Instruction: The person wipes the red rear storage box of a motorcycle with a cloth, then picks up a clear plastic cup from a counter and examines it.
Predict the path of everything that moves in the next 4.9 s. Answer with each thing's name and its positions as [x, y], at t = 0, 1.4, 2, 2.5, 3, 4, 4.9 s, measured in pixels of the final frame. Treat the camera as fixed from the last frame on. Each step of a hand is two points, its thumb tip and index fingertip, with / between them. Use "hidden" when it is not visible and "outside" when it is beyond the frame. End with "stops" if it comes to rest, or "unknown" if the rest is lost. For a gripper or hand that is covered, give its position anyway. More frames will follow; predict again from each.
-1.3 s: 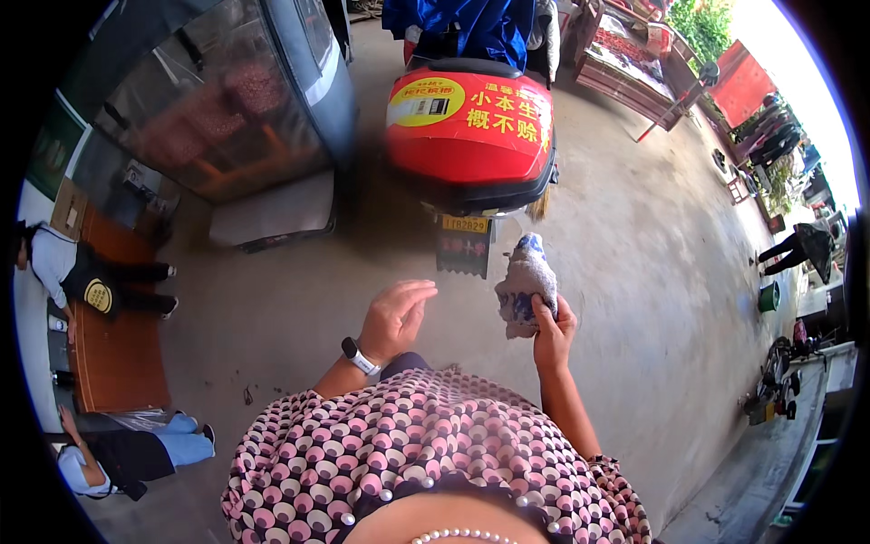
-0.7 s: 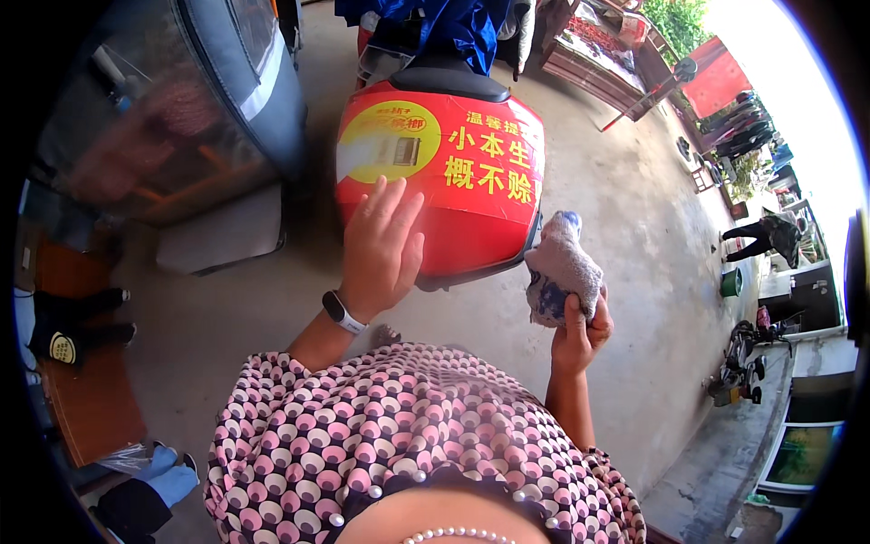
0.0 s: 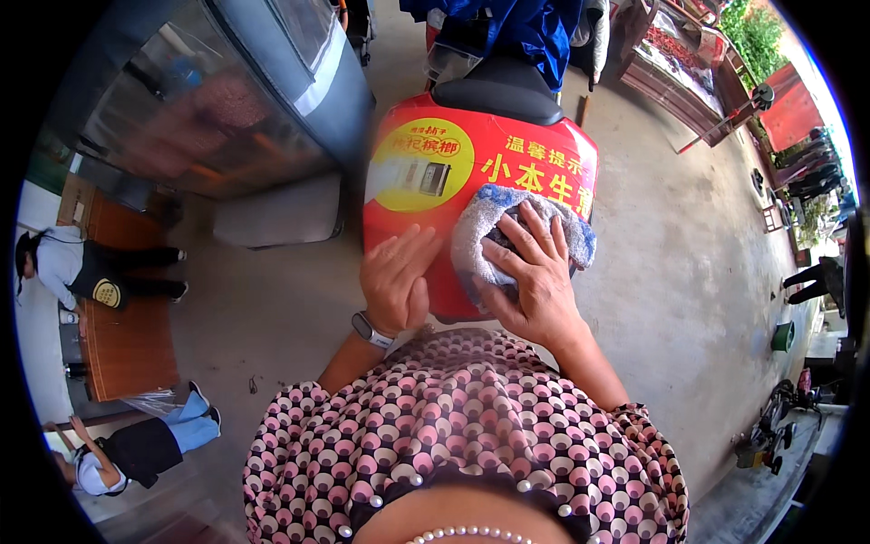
gray and blue cloth: [517, 238] [537, 153] [544, 146] stops
left hand: [421, 272]/[435, 240] [400, 280]/[427, 248] [435, 248]/[441, 214] [438, 248]/[443, 212] unknown
right hand: [487, 282]/[487, 244] [523, 163]/[525, 141] [530, 149]/[534, 128] stops

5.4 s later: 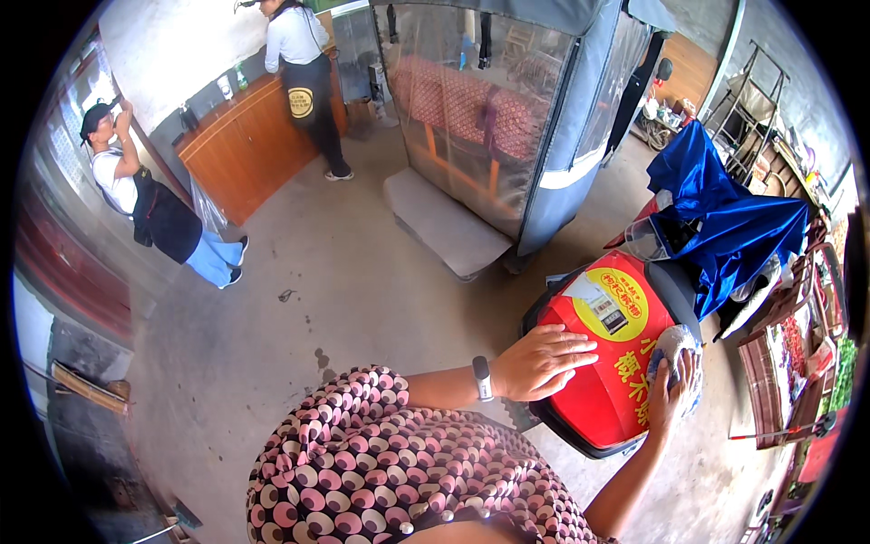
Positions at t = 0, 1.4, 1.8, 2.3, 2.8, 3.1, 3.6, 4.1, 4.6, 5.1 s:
gray and blue cloth: [676, 362] [656, 364] [608, 375] [610, 384] [609, 388] [600, 322] [595, 320] [601, 322] [581, 355] [604, 365]
right hand: [667, 361]/[679, 349] [624, 371]/[644, 354] [563, 404]/[586, 371] [661, 410]/[677, 396] [650, 383]/[661, 366] [650, 378]/[664, 362] [643, 379]/[657, 361] [644, 385]/[660, 365] [637, 386]/[656, 368] unknown

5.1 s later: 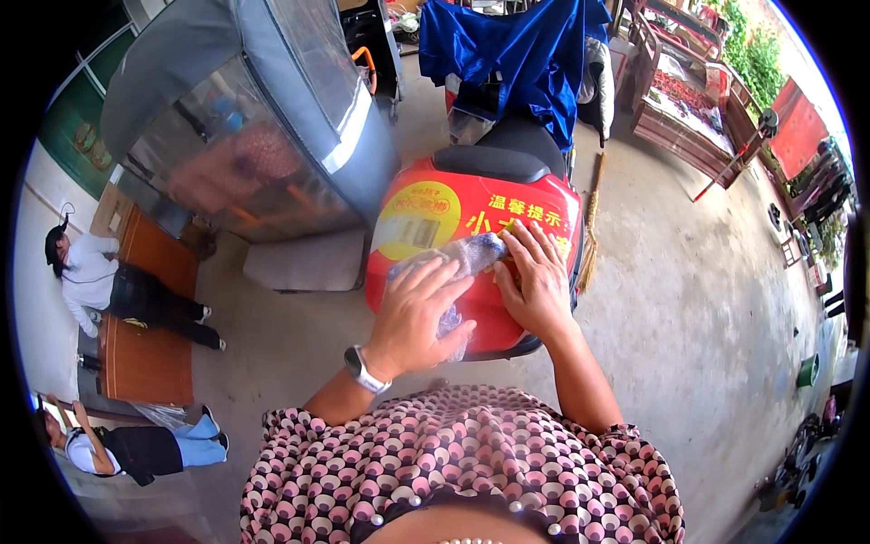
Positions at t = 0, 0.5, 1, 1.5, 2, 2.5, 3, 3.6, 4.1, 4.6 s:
gray and blue cloth: [446, 279] [421, 204] [392, 217] [378, 293] [416, 284] [454, 247] [407, 193] [390, 214] [413, 269] [437, 280]
left hand: [469, 320]/[470, 273] [429, 204]/[418, 176] [401, 203]/[388, 194] [393, 299]/[371, 271] [434, 319]/[419, 266] [464, 267]/[466, 221] [422, 184]/[412, 165] [400, 216]/[390, 200] [439, 297]/[417, 258] [457, 311]/[444, 264]

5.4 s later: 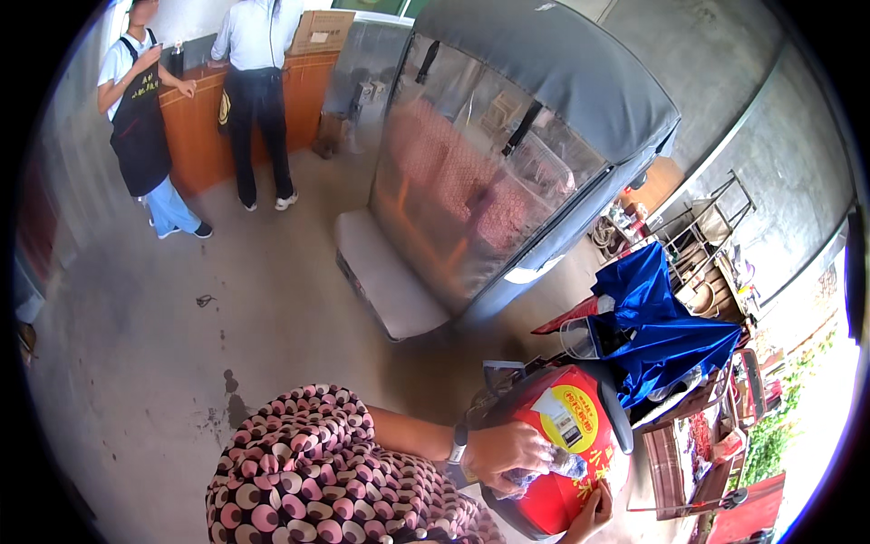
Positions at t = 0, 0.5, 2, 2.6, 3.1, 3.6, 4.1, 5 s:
gray and blue cloth: [537, 466] [541, 465] [549, 467] [550, 467] [550, 466] [554, 467] [552, 466] [572, 488]
right hand: [598, 489]/[599, 482] [600, 493]/[601, 486] [603, 490]/[603, 488] [600, 487]/[600, 483] [599, 483]/[599, 477] [595, 484]/[596, 477] [585, 467]/[585, 461] [584, 472]/[586, 466]

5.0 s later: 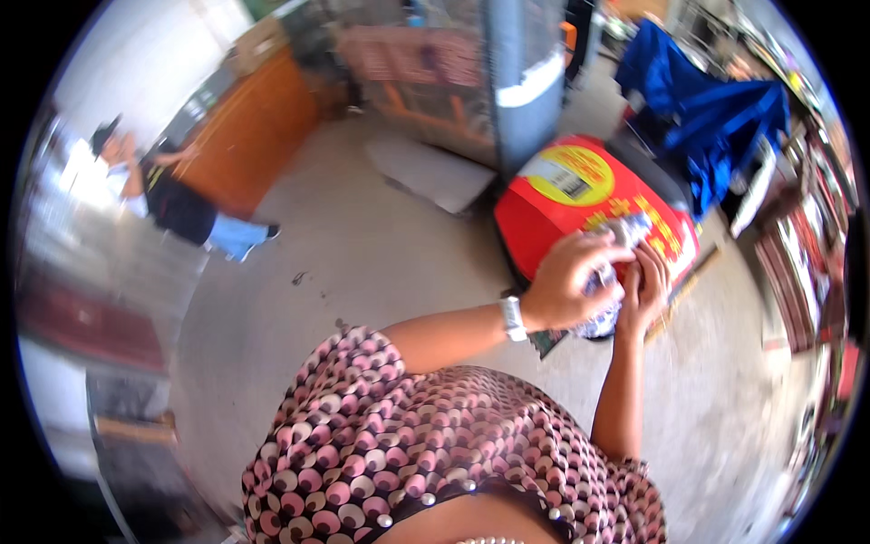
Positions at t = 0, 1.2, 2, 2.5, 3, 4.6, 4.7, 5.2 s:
gray and blue cloth: [606, 272] [626, 253] [653, 234] [654, 246] [673, 244] [665, 245] [664, 258] [649, 295]
left hand: [614, 282]/[624, 249] [530, 233]/[525, 208] [532, 237]/[518, 201] [534, 242]/[519, 205] [556, 244]/[545, 212] [517, 221]/[518, 205] [523, 216]/[522, 199] [533, 225]/[532, 208]
right hand: [636, 259]/[636, 249] [608, 287]/[620, 256] [656, 202]/[653, 198] [661, 213]/[650, 212] [674, 231]/[672, 222] [664, 234]/[663, 226] [658, 249]/[671, 237] [637, 292]/[650, 271]

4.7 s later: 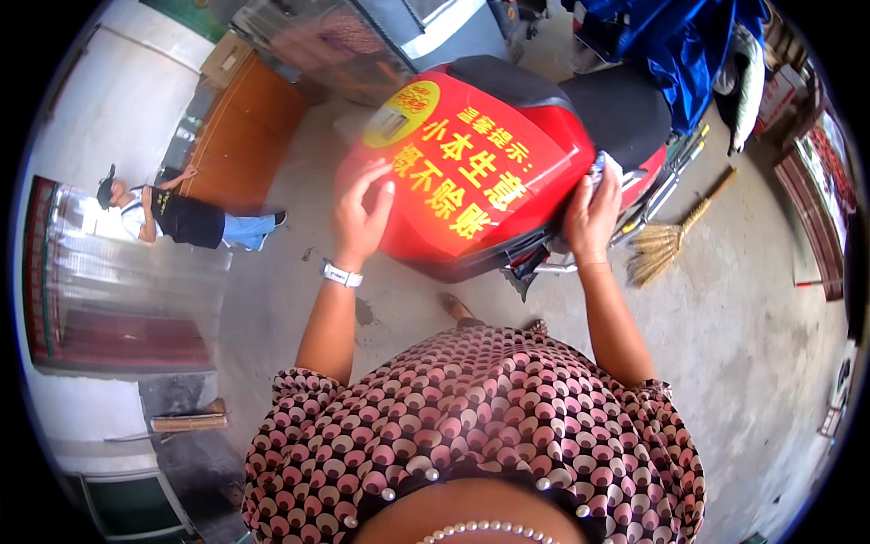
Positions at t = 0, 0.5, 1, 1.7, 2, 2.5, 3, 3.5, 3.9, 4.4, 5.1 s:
gray and blue cloth: [600, 184] [566, 232] [535, 254] [497, 272] [445, 276] [355, 283] [335, 278] [405, 211] [392, 193] [386, 174] [393, 266]
left hand: [389, 182]/[388, 165] [396, 188]/[393, 172] [395, 189]/[392, 173] [409, 194]/[403, 175] [399, 233]/[404, 208] [352, 270]/[382, 264] [343, 263]/[355, 252] [411, 211]/[403, 196] [396, 196]/[393, 184] [392, 177]/[393, 174] [398, 276]/[397, 259]
right hand: [586, 175]/[606, 157] [551, 230]/[560, 205] [514, 258]/[502, 241] [471, 279]/[445, 271] [419, 287]/[393, 278] [341, 280]/[314, 279] [323, 277]/[310, 263] [454, 187]/[455, 169] [451, 191]/[452, 176] stops

